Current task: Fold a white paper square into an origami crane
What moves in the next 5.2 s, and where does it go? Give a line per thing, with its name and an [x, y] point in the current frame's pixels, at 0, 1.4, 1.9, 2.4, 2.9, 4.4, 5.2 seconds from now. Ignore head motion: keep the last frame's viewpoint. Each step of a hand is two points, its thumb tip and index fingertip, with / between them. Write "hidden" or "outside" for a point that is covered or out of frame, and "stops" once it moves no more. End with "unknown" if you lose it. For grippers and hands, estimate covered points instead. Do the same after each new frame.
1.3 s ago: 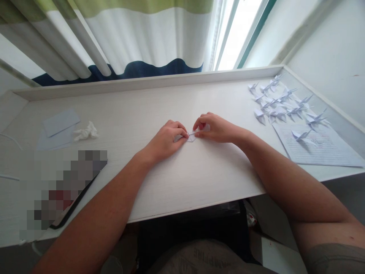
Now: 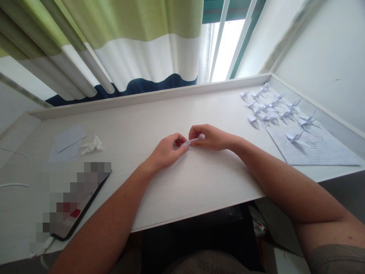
left hand: [188, 146]/[186, 144] [195, 140]/[192, 143] [193, 137]/[194, 141] [191, 134]/[190, 140] [192, 135]/[190, 141] [196, 143]/[193, 146] [197, 137]/[193, 140]
right hand: [190, 144]/[192, 141] [188, 128]/[187, 138] [186, 132]/[190, 137] [187, 130]/[188, 137] [186, 129]/[188, 136] [186, 135]/[191, 140] [185, 126]/[191, 133]

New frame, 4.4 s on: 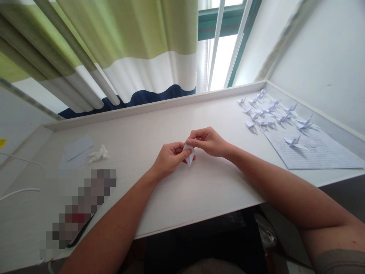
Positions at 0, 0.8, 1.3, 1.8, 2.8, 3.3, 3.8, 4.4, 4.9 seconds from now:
white folded origami paper: [189, 154] [186, 146] [189, 141] [186, 139] [185, 142] [186, 142] [187, 145] [189, 142] [190, 142]
left hand: [195, 150]/[193, 152] [195, 145]/[192, 147] [197, 146]/[192, 148] [195, 146]/[191, 146] [193, 141]/[190, 145] [195, 142]/[193, 146] [192, 140]/[193, 145] [192, 141]/[194, 144] [193, 143]/[195, 143]
right hand: [185, 143]/[190, 147] [184, 134]/[190, 141] [189, 128]/[194, 135] [186, 133]/[190, 142] [185, 134]/[188, 143] [187, 132]/[191, 143] [186, 135]/[190, 142] [184, 141]/[188, 144] [184, 140]/[190, 143]

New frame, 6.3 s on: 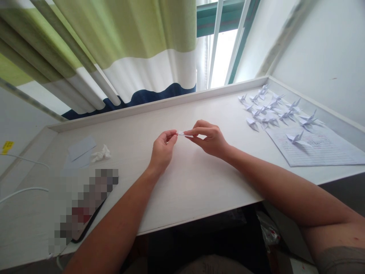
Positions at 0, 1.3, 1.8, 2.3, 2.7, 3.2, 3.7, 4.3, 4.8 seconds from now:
white folded origami paper: [182, 134] [185, 146] [178, 136] [185, 153] [187, 151] stops
left hand: [181, 133]/[181, 133] [189, 142]/[187, 139] [179, 135]/[169, 131] [185, 148]/[181, 144] [187, 154]/[184, 142] [187, 154]/[188, 147] [187, 153]/[187, 151] [186, 153]/[186, 147] [186, 152]/[186, 146]
right hand: [186, 136]/[184, 137] [186, 143]/[183, 137] [182, 142]/[189, 136] [184, 152]/[182, 150] [188, 148]/[182, 147] [193, 149]/[188, 151] [194, 149]/[192, 150] [190, 149]/[185, 147] [191, 149]/[187, 147]

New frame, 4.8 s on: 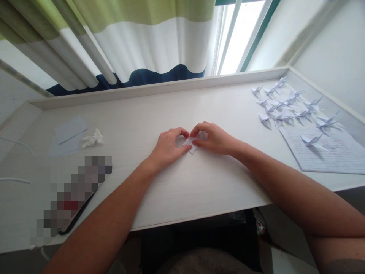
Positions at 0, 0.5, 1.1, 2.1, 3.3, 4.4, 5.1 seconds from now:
left hand: [189, 145]/[189, 139] [186, 140]/[188, 139] [185, 142]/[188, 145] [189, 144]/[188, 146] [186, 145]/[188, 140] [186, 146]/[187, 137] [188, 145]/[188, 147]
right hand: [194, 142]/[191, 139] [193, 140]/[192, 142] [196, 141]/[192, 145] [196, 134]/[193, 133] [192, 144]/[193, 146] [194, 143]/[192, 145] [191, 145]/[190, 146]

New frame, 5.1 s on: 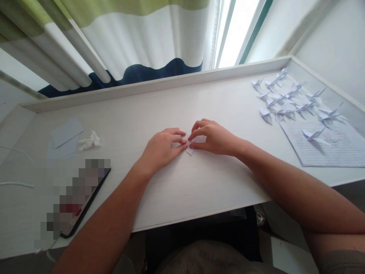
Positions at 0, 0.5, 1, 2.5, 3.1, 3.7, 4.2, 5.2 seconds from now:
white folded origami paper: [190, 147] [190, 145] [188, 143] [189, 141] [189, 136] [188, 133] stops
left hand: [187, 145]/[187, 147] [184, 144]/[189, 145] [183, 149]/[189, 146] [184, 139]/[185, 142] [183, 134]/[184, 139] [188, 135]/[185, 134] [183, 132]/[184, 132] [187, 133]/[186, 131]
right hand: [190, 144]/[189, 145] [192, 143]/[190, 148] [193, 151]/[192, 156] [192, 138]/[195, 139] [193, 134]/[189, 133] [194, 133]/[193, 135] [193, 134]/[192, 135] [194, 137]/[191, 138]

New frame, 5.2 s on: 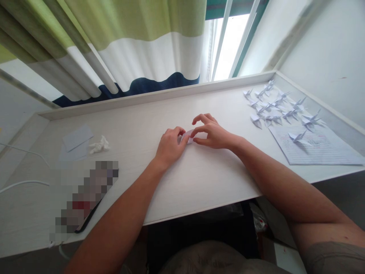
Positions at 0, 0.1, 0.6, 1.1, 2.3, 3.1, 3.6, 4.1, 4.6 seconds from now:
white folded origami paper: [187, 137] [187, 138] [190, 139] [191, 140] [192, 141] [195, 140] [195, 139] [193, 146] [199, 160]
left hand: [188, 136]/[186, 135] [188, 140]/[187, 135] [185, 143]/[188, 143] [185, 142]/[185, 142] [187, 144]/[191, 141] [190, 144]/[194, 145] [191, 143]/[190, 145] [190, 139]/[191, 139] [190, 139]/[189, 146]
right hand: [194, 140]/[191, 141] [193, 141]/[191, 143] [195, 141]/[192, 143] [197, 136]/[196, 138] [197, 138]/[196, 141] [201, 137]/[201, 141] [199, 136]/[195, 133] [194, 135]/[189, 130] [200, 148]/[198, 143]

